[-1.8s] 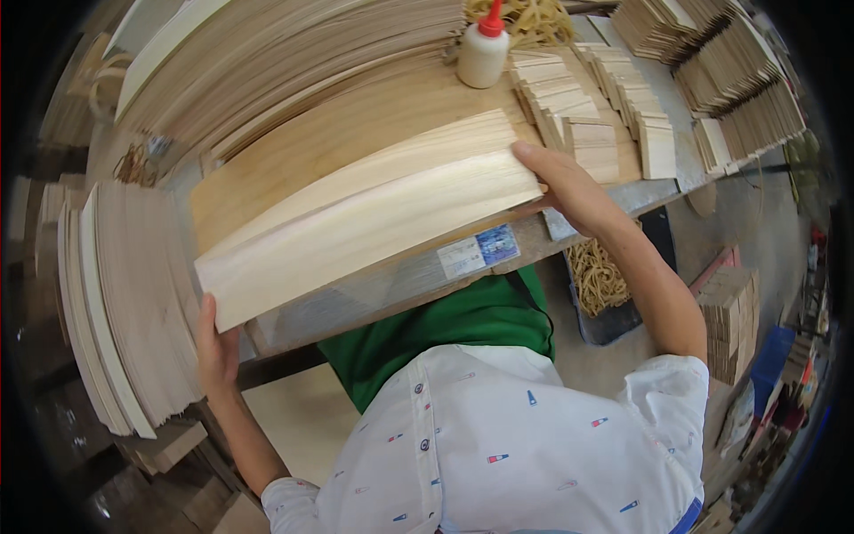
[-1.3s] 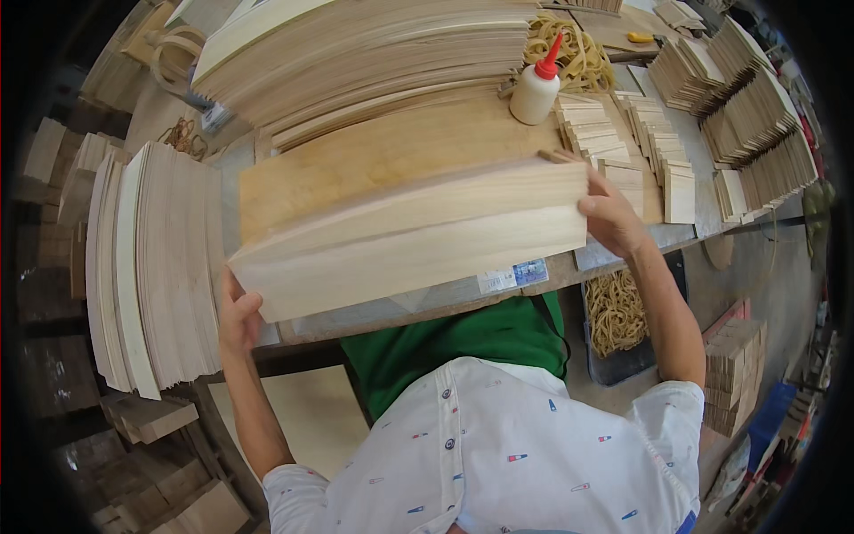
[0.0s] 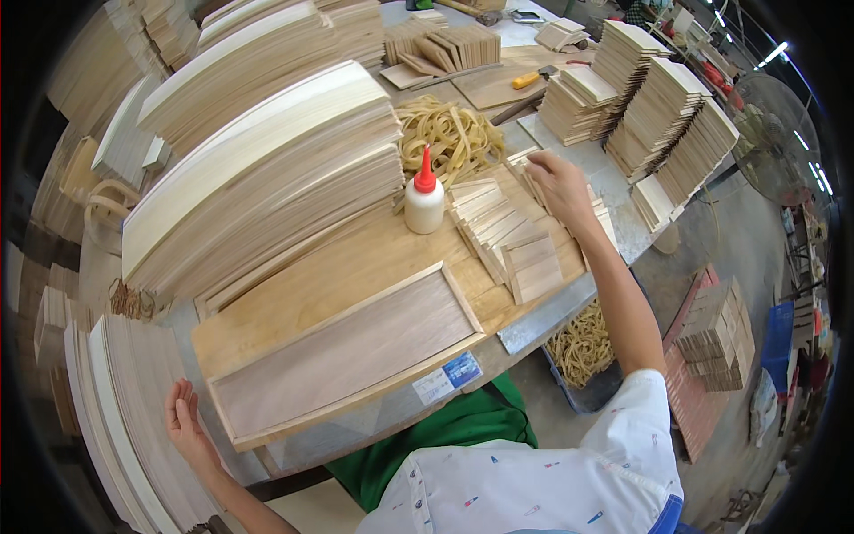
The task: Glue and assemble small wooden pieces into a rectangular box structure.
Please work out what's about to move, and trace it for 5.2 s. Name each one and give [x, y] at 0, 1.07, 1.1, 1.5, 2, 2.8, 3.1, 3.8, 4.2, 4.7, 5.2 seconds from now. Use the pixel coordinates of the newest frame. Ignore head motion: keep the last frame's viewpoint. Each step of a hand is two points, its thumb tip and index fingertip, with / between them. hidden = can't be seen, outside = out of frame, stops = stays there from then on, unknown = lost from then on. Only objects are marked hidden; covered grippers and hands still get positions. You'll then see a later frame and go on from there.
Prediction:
tan rubber band: hidden [480, 77] [482, 77] [497, 56] [365, 268] [318, 350] [319, 324] [326, 326] [330, 327] hidden hidden
left hand: [176, 399]/[177, 383] [203, 440]/[200, 427] [201, 440]/[198, 427] [240, 401]/[233, 379] [366, 295]/[305, 214] [218, 409]/[207, 378] [215, 385]/[219, 362] [198, 388]/[207, 382] [202, 414]/[218, 395] [275, 439]/[218, 379] [284, 439]/[219, 385]
right hand: [530, 165]/[531, 158] [488, 46]/[483, 45] [488, 40]/[482, 39] [500, 29]/[492, 29] [369, 236]/[353, 206] [468, 268]/[456, 245] [469, 248]/[459, 253] [462, 273]/[450, 280] [485, 267]/[468, 285] [478, 344]/[451, 249] [462, 139]/[471, 131]

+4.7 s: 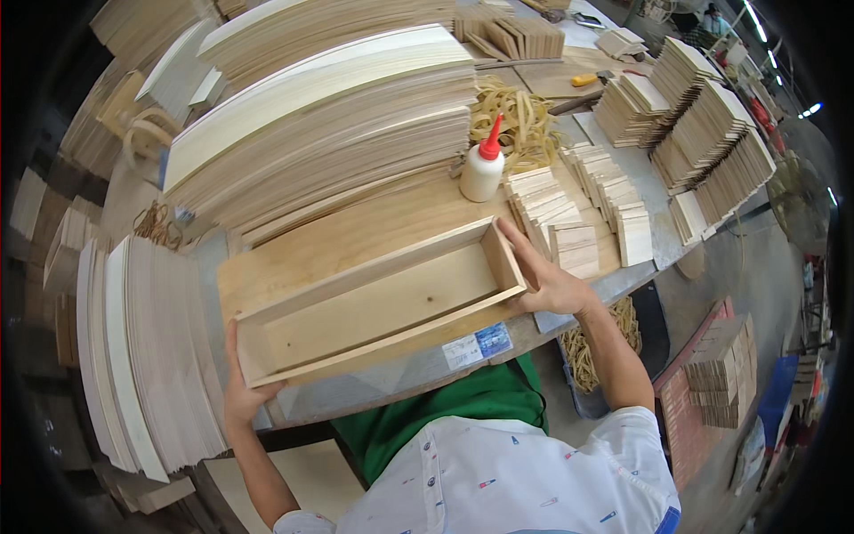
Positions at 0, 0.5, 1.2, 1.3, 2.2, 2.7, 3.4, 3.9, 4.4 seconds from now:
tan rubber band: hidden [523, 109] [580, 100] [589, 99] [386, 335] [360, 286] hidden hidden hidden
left hand: [287, 387]/[238, 318] [296, 389]/[237, 324] [236, 379]/[213, 353] [268, 364]/[244, 330] [242, 404]/[224, 382] [247, 336]/[249, 311] [252, 315]/[254, 305] [282, 351]/[241, 291] [296, 387]/[265, 299]
right hand: [514, 315]/[501, 220] [521, 121]/[529, 115] [571, 41]/[570, 39] [573, 46]/[570, 45] [564, 247]/[544, 207] [525, 215]/[513, 210] [530, 214]/[519, 207] [516, 310]/[479, 219] [507, 307]/[474, 226]

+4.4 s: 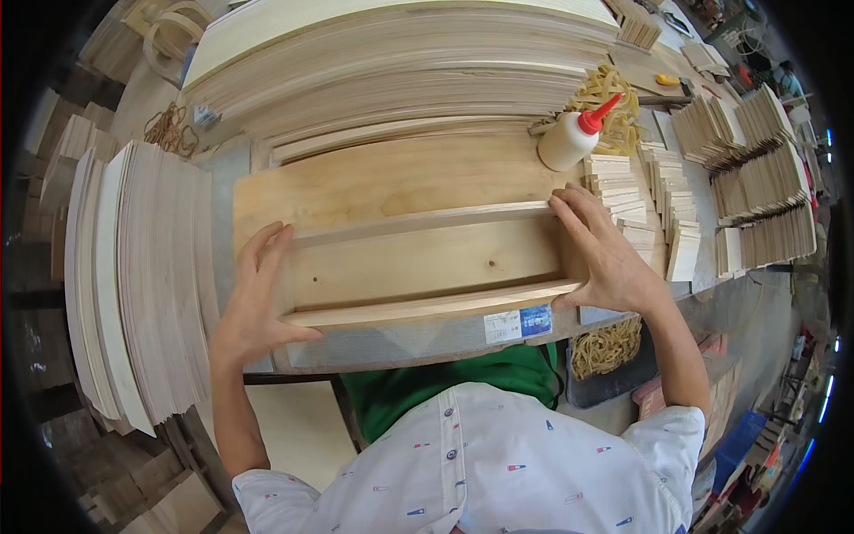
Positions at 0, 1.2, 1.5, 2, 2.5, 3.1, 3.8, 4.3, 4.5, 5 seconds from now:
long wooden box: [430, 263] [417, 272] [418, 264] [411, 264] [415, 265] [429, 263] [423, 260] [429, 261] [436, 260] [431, 267]
left hand: [310, 341]/[290, 234] [302, 341]/[240, 235] [316, 344]/[270, 227] [262, 245]/[278, 241] [263, 246]/[276, 241] [320, 337]/[310, 225] [344, 339]/[342, 223] [412, 292]/[415, 265] [412, 290]/[417, 264] [390, 324]/[390, 246]
right hand: [562, 296]/[555, 202] [576, 321]/[574, 203] [572, 298]/[554, 195] [579, 300]/[556, 200] [578, 298]/[559, 197] [557, 297]/[543, 197] [534, 303]/[513, 205] [538, 306]/[514, 206] [537, 304]/[515, 206] [577, 307]/[577, 198]

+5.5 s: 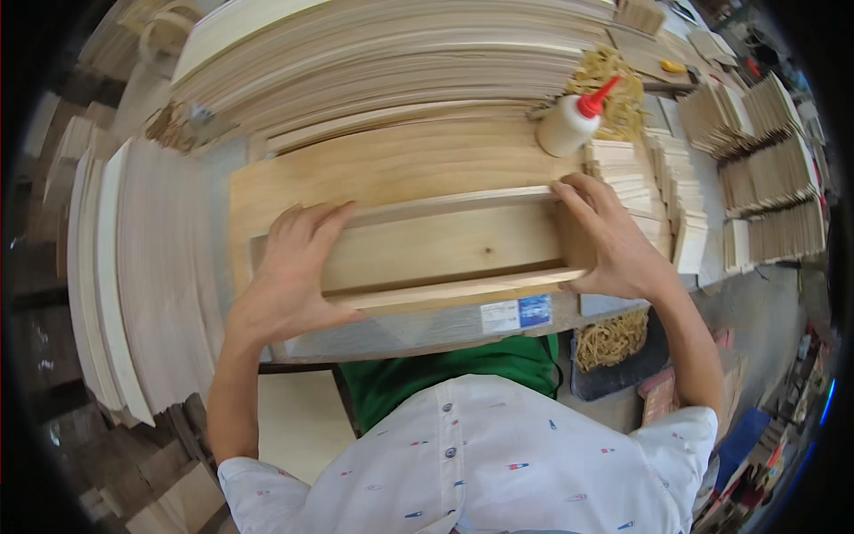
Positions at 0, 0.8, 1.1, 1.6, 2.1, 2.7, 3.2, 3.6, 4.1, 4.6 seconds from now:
long wooden box: [430, 254] [409, 256] [399, 259] [395, 259] [413, 254] [306, 476] [334, 495] hidden hidden hidden
plywood work board: [420, 164] [420, 164] [420, 164] [420, 164] [420, 164] [420, 164] [420, 164] [420, 164] [420, 164] [456, 229]
left hand: [352, 319]/[347, 205] [308, 317]/[282, 218] [314, 307]/[266, 220] [242, 264]/[268, 238] [412, 391]/[404, 366] [351, 460]/[351, 458] [357, 502]/[354, 500] [289, 407]/[277, 394] [247, 216]/[226, 204] [251, 188]/[240, 180]
right hand: [567, 293]/[559, 182] [578, 285]/[558, 185] [566, 298]/[562, 175] [563, 213]/[566, 157] [530, 205]/[506, 195] [342, 467]/[324, 462] [381, 409]/[371, 394] [505, 332]/[499, 313] [699, 203]/[694, 190] [658, 141]/[647, 138]

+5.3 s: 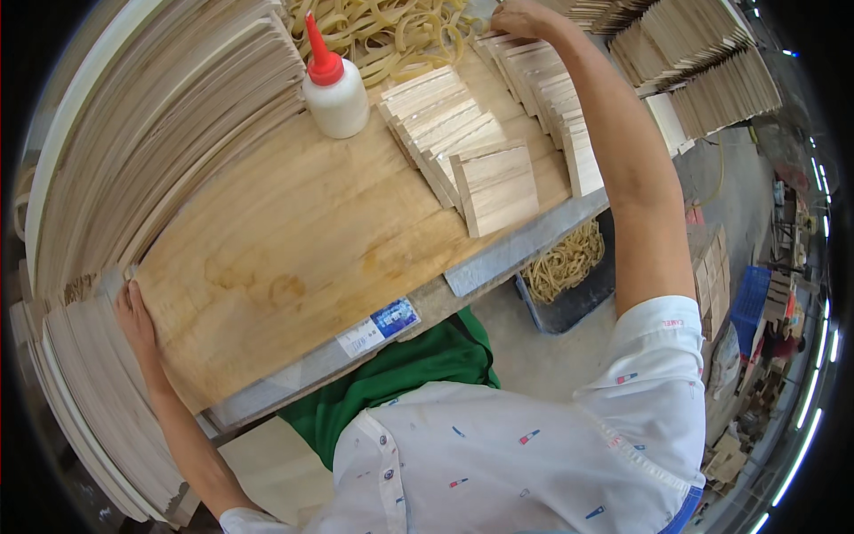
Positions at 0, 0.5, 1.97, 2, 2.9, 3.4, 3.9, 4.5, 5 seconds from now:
plywood work board: [327, 240] [333, 243] [274, 162] stops
bunch of long wooden panels: hidden hidden [61, 123] [61, 123] [202, 278] [277, 314] [265, 300] [249, 304] [249, 304]
right hand: [502, 32]/[506, 31] [507, 34]/[509, 32] [273, 21]/outside outside [327, 234]/[323, 167] [423, 307]/[405, 260] [409, 280]/[387, 236] [311, 83]/[308, 79] [290, 97]/[289, 86]

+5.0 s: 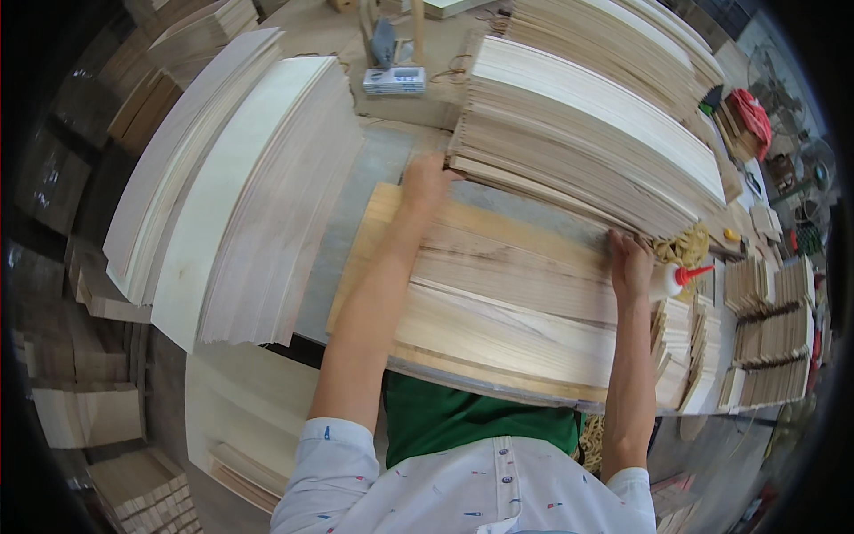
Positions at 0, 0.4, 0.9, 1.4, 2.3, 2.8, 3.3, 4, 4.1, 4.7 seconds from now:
white glue bottle with red nozzle: [667, 280] [667, 280] [667, 280] [667, 280] [667, 278] [577, 354] [615, 329] [571, 239] [557, 219] [498, 194]
left hand: [462, 177]/[449, 165] [459, 176]/[445, 161] [411, 174]/[411, 150] [416, 353]/[402, 280] [451, 345]/[455, 295] [568, 361]/[556, 322] [598, 333]/[596, 302] [457, 359]/[464, 280] stops
right hand: [622, 237]/[625, 230] [624, 233]/[623, 231] [630, 320]/[643, 294] [579, 389]/[614, 340] [646, 285]/[668, 270] [565, 385]/[596, 330] [630, 344]/[617, 305] [589, 244]/[589, 219] [564, 227]/[571, 198] [490, 202]/[512, 171]

